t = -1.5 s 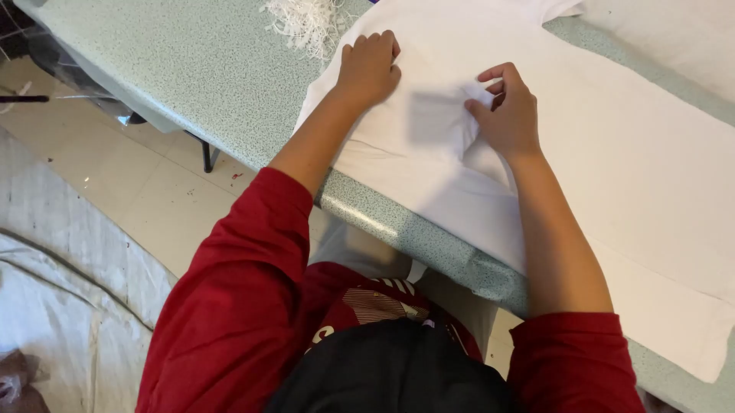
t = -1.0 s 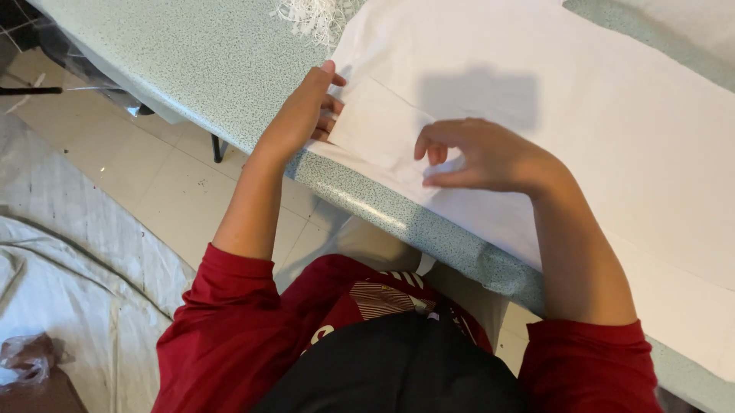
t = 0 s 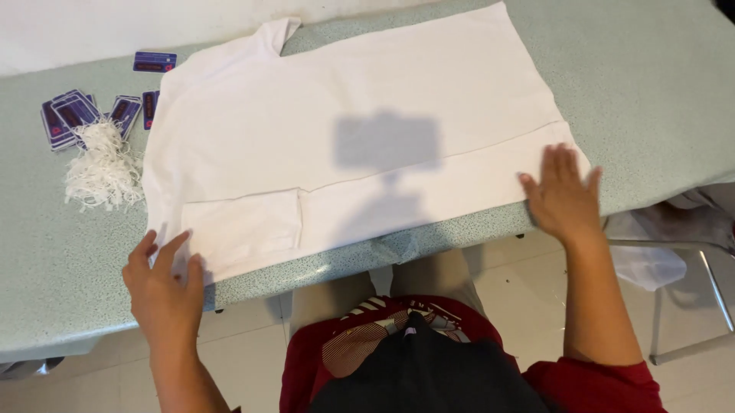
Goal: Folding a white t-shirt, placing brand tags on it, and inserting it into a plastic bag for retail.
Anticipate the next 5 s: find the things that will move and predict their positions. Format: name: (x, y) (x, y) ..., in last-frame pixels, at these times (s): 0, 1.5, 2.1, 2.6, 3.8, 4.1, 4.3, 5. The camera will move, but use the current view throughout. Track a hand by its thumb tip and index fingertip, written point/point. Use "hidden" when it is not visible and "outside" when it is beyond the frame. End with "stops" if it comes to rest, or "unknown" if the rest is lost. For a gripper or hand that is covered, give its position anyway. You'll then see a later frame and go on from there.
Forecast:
white t-shirt: (356, 143) (382, 139) (365, 155) (363, 174) (380, 164) (380, 160) (373, 154) (327, 159)
left hand: (198, 261)/(186, 240) (181, 67)/(192, 63) (218, 141)/(187, 125) (199, 201)/(208, 183) (160, 156)/(170, 142) (157, 147)/(165, 142) (150, 134)/(150, 138) (235, 135)/(231, 132)
right hand: (521, 173)/(546, 151) (464, 32)/(463, 17) (532, 58)/(524, 50) (557, 85)/(544, 77) (558, 48)/(563, 52) (548, 47)/(548, 46) (551, 44)/(550, 33) (304, 202)/(287, 195)

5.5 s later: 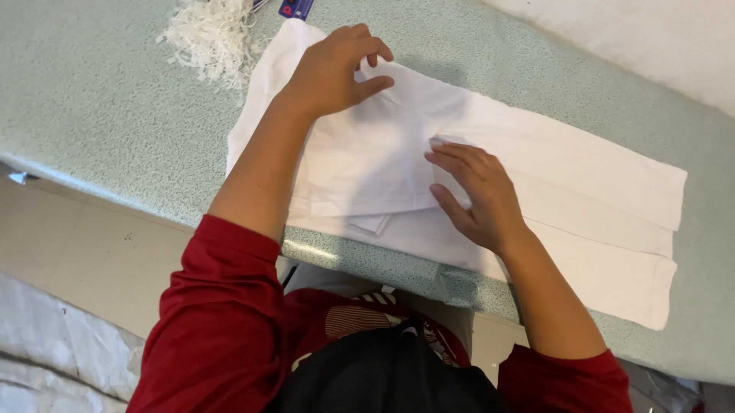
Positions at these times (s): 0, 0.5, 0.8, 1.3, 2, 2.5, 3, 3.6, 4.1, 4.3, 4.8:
white t-shirt: (459, 178) (479, 187) (479, 187) (479, 187) (479, 187) (479, 187) (459, 189) (465, 179) (460, 190) (460, 190) (459, 183)
left hand: (389, 83)/(385, 67) (397, 126)/(396, 68) (399, 128)/(399, 70) (394, 107)/(390, 65) (305, 21)/(300, 11) (376, 218)/(384, 168) (302, 200)/(311, 185) (268, 173)/(246, 153) (408, 161)/(411, 127) (361, 61)/(321, 31) (318, 38)/(293, 28)
right hand: (434, 185)/(428, 157) (563, 152)/(589, 128) (673, 164)/(714, 153) (614, 168)/(645, 157) (632, 176)/(655, 167) (632, 295)/(651, 277) (643, 305)/(641, 284) (637, 293)/(678, 296) (677, 297)/(706, 298) (702, 229)/(704, 227) (677, 168)/(677, 176)

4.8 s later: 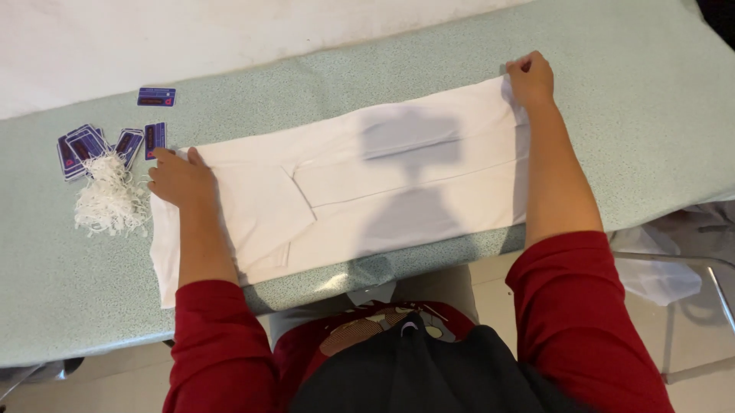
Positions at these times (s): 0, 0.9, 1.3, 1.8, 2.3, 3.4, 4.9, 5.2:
white t-shirt: (345, 184) (352, 185) (352, 185) (324, 196) (282, 237) (257, 215) (343, 188) (343, 188)
left hand: (188, 150)/(167, 155) (342, 162)/(336, 142) (512, 136)/(497, 110) (520, 134)/(511, 102) (293, 123)/(313, 89) (146, 217)/(172, 184) (312, 188)/(298, 175) (291, 141)/(281, 118)
right hand: (512, 63)/(516, 68) (566, 116)/(580, 105) (542, 128)/(553, 138) (483, 109)/(483, 114) (386, 83)/(379, 80) (276, 194)/(281, 168) (433, 150)/(432, 135) (385, 100)/(385, 94)

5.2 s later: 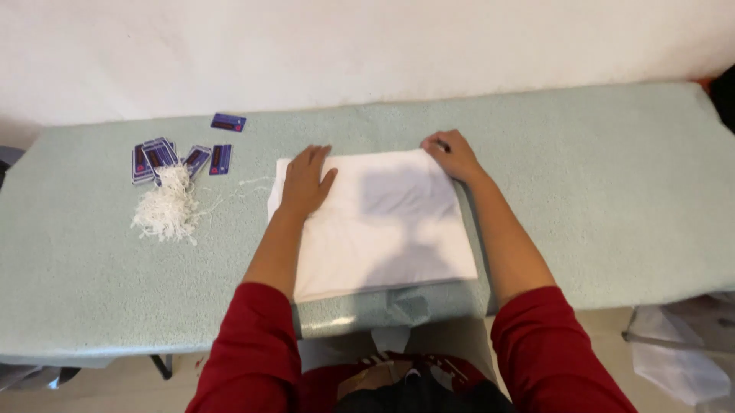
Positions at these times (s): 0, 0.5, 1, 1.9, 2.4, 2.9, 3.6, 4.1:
left hand: (334, 169)/(328, 148) (334, 168)/(322, 158) (333, 168)/(323, 157) (324, 167)/(322, 157) (324, 166)/(322, 157) (323, 166)/(321, 157) (293, 159)/(288, 156) unknown
right hand: (424, 145)/(424, 140) (419, 157)/(438, 151) (423, 152)/(433, 151) (434, 154)/(436, 152) (429, 155)/(436, 148) (432, 144)/(438, 146) (436, 144)/(435, 148) (439, 143)/(441, 144)

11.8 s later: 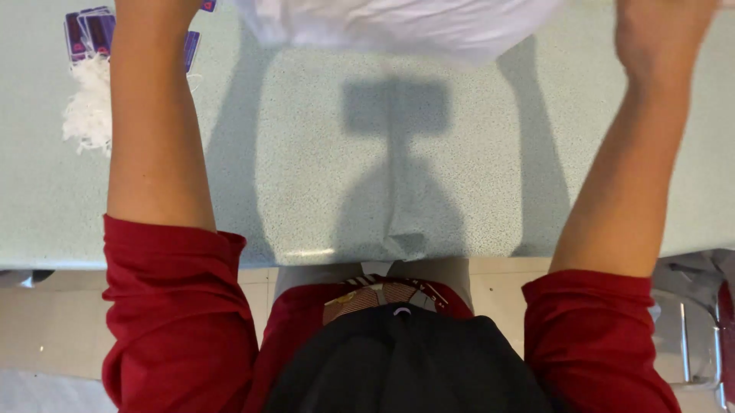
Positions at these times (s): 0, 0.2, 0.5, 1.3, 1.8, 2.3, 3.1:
white t-shirt: (402, 17) (406, 54) (393, 138) (376, 152) (363, 155) (370, 148) (363, 146)

